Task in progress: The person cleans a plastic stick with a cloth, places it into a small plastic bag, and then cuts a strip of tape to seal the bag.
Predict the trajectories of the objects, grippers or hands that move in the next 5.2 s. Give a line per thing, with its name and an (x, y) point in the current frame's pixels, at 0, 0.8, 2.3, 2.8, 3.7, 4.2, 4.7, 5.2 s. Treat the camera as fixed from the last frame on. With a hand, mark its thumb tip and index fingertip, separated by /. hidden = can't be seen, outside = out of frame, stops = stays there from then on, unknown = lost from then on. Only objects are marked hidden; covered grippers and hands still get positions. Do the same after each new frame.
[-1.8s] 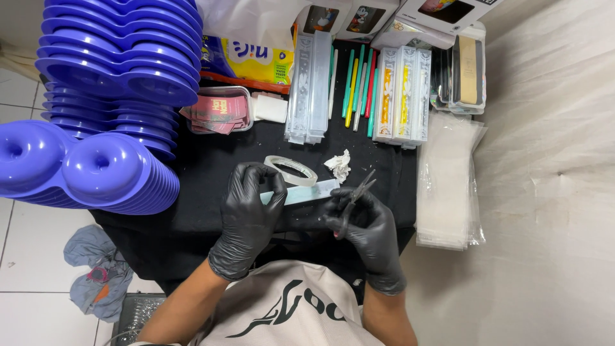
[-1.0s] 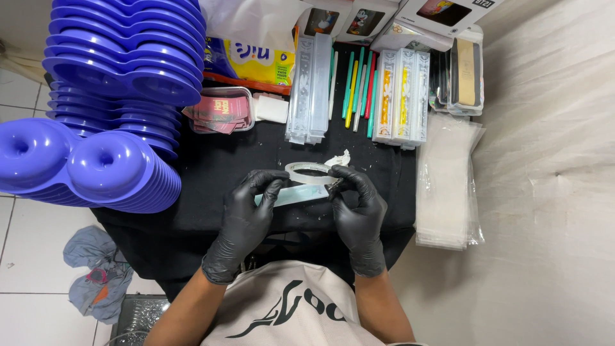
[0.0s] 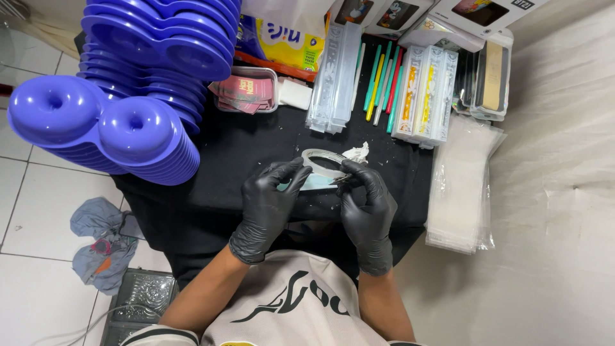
roll of clear tape: (326, 161) (321, 161) (329, 163) (332, 162) (336, 164) (335, 168) (342, 172) (344, 173)
small red-handled scissors: (344, 181) (336, 182) (353, 179) (353, 176) (361, 173) (361, 202) (324, 216) (324, 207)
left hand: (310, 166)/(302, 155) (301, 162)/(299, 161) (311, 173)/(310, 172) (317, 176)/(312, 170) (313, 176)/(311, 175) (310, 172)/(304, 172) (316, 178)/(309, 177) (320, 179)/(312, 179)
right hand: (347, 184)/(344, 166) (346, 181)/(338, 163) (356, 180)/(351, 159) (358, 177)/(354, 157) (358, 170)/(360, 151) (336, 222)/(341, 194) (316, 241)/(306, 223) (315, 230)/(311, 218)

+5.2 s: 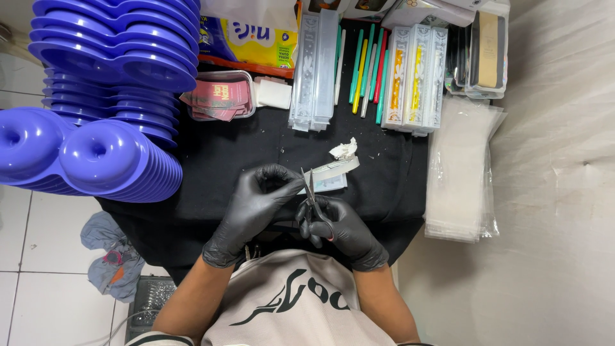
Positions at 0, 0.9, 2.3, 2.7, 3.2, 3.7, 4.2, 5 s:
roll of clear tape: (331, 168) (331, 168) (319, 167) (303, 148) (221, 132) (210, 122) stops
small red-handled scissors: (313, 206) (312, 202) (355, 162) (356, 140) (279, 113) (291, 125) (374, 146) (366, 148)
left hand: (305, 177)/(298, 177) (304, 175)/(298, 175) (297, 174)/(296, 165) (283, 171)/(284, 161) (253, 178)/(252, 169) (255, 176)/(257, 169) (279, 176)/(275, 166) (311, 212)/(303, 192)
right hand: (304, 230)/(301, 217) (301, 224)/(304, 219) (344, 169)/(357, 147) (328, 153)/(348, 131) (255, 132)/(268, 113) (265, 135)/(285, 113) (344, 165)/(387, 125) (309, 215)/(308, 198)

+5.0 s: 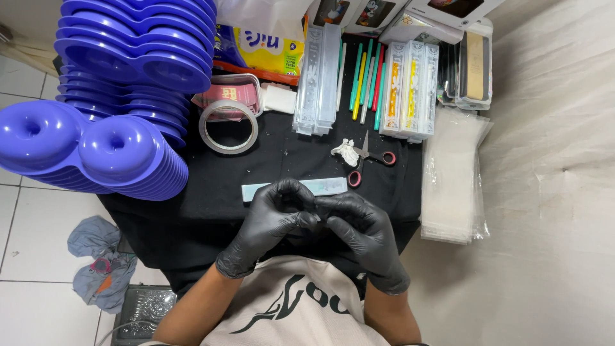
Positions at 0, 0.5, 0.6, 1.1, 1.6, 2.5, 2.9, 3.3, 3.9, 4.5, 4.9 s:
teal stick in clear plastic packet: (294, 188) (294, 188) (294, 188) (294, 188) (294, 188) (302, 191) (346, 185) (353, 188) (350, 186) (351, 195) (347, 205)
left hand: (321, 218)/(312, 198) (322, 220)/(315, 203) (323, 221)/(316, 204) (324, 220)/(319, 210) (324, 232)/(321, 222) (348, 193)/(340, 175) (353, 183)/(344, 162) (362, 188)/(348, 169) (345, 189)/(340, 169) (340, 205)/(346, 199) (325, 216)/(328, 191)
right hand: (322, 219)/(320, 203) (321, 221)/(320, 213) (320, 221)/(321, 214) (323, 218)/(324, 214) (325, 230)/(325, 226) (365, 216)/(365, 213) (381, 206)/(383, 209) (385, 207)/(391, 207) (369, 203)/(373, 205) (371, 209)/(374, 211) (378, 199)/(381, 199)

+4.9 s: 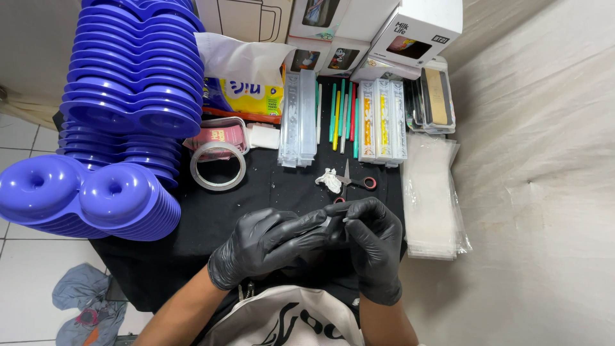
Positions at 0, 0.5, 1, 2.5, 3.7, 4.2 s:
left hand: (301, 242)/(303, 218) (310, 234)/(311, 223) (314, 237)/(313, 216) (308, 230)/(318, 234) (305, 235)/(310, 234) (303, 226)/(305, 226)
right hand: (347, 221)/(351, 221) (352, 219)/(347, 220) (344, 226)/(344, 223) (337, 234)/(333, 222) (332, 225)/(328, 219) (337, 222)/(336, 209)

